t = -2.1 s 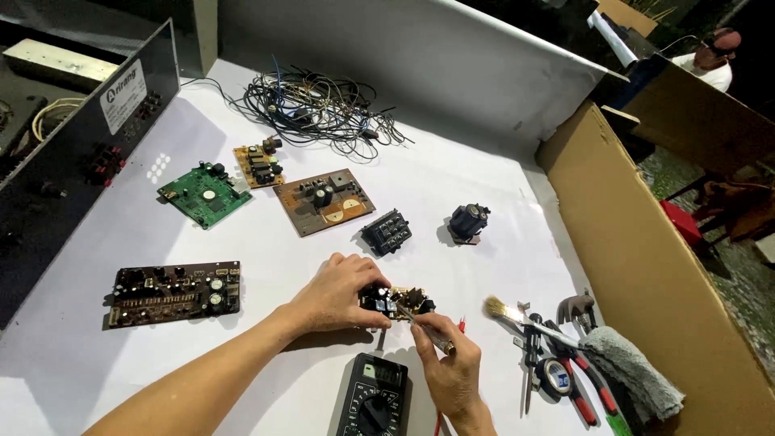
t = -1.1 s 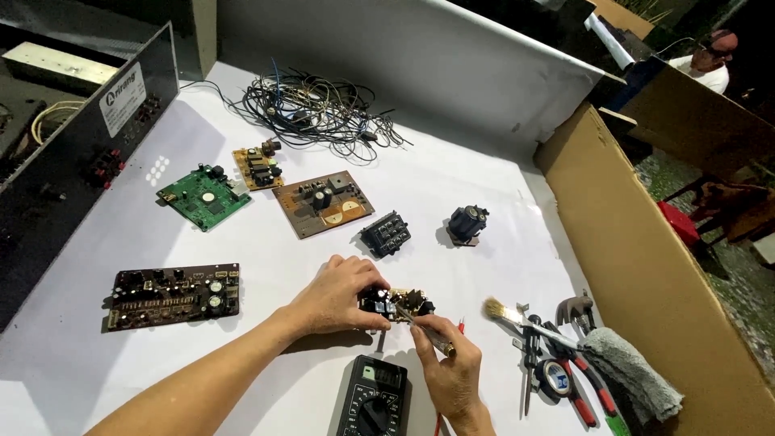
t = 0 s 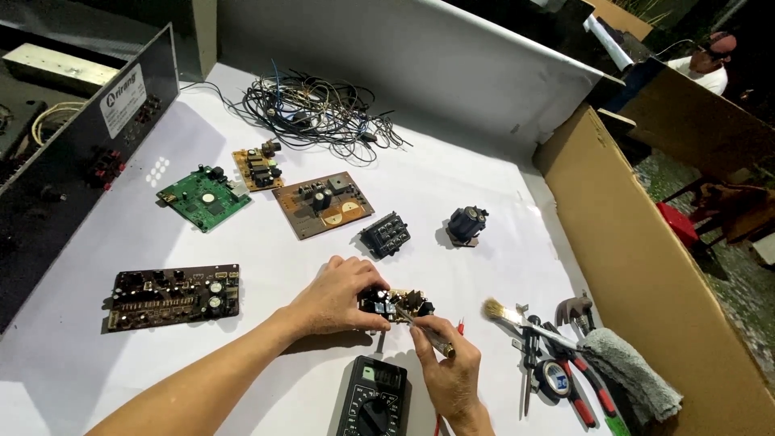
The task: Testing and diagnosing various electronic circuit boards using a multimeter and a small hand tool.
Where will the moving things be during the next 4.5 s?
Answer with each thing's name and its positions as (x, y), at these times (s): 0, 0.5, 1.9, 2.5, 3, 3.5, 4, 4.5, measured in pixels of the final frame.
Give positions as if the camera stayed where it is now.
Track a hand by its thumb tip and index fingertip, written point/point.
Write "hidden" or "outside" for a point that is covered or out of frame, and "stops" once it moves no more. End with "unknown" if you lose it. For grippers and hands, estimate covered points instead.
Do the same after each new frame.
clear-handled tester screwdriver: (430, 333) (429, 333) (434, 331) (436, 331) (431, 329) (430, 328) (433, 327) (430, 299)
right hand: (413, 331)/(413, 323) (412, 332)/(413, 324) (418, 330)/(418, 322) (421, 329)/(421, 319) (417, 329)/(417, 319) (417, 327)/(415, 318) (419, 326)/(416, 316) (420, 292)/(417, 298)

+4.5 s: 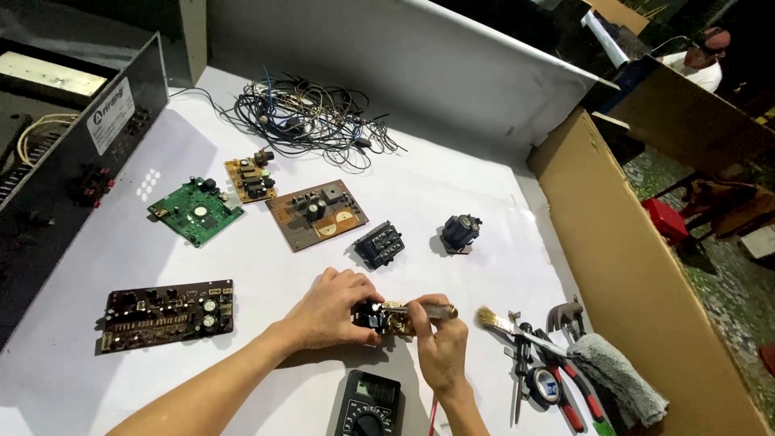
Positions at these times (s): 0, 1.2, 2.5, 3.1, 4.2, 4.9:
clear-handled tester screwdriver: (426, 311) (433, 325) stops
right hand: (417, 305)/(414, 310) (424, 320)/(418, 323) (419, 324)/(413, 322) (428, 320)/(418, 320) (417, 324)/(411, 323) (423, 322)/(414, 325)

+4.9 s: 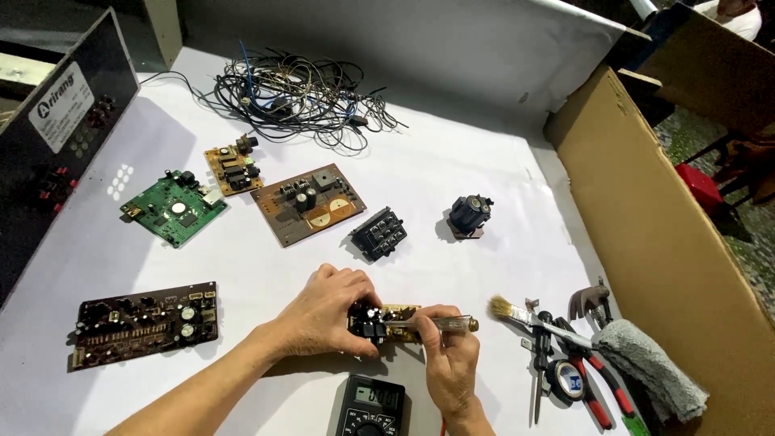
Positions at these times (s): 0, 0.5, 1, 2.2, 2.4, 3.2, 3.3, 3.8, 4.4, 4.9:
right hand: (424, 318)/(415, 321) (428, 317)/(420, 319) (432, 315)/(422, 318) (432, 312)/(426, 317) (434, 312)/(426, 317) (438, 313)/(429, 317) (436, 314)/(427, 319) (440, 313)/(431, 316) (437, 314)/(428, 319) (433, 314)/(427, 317)

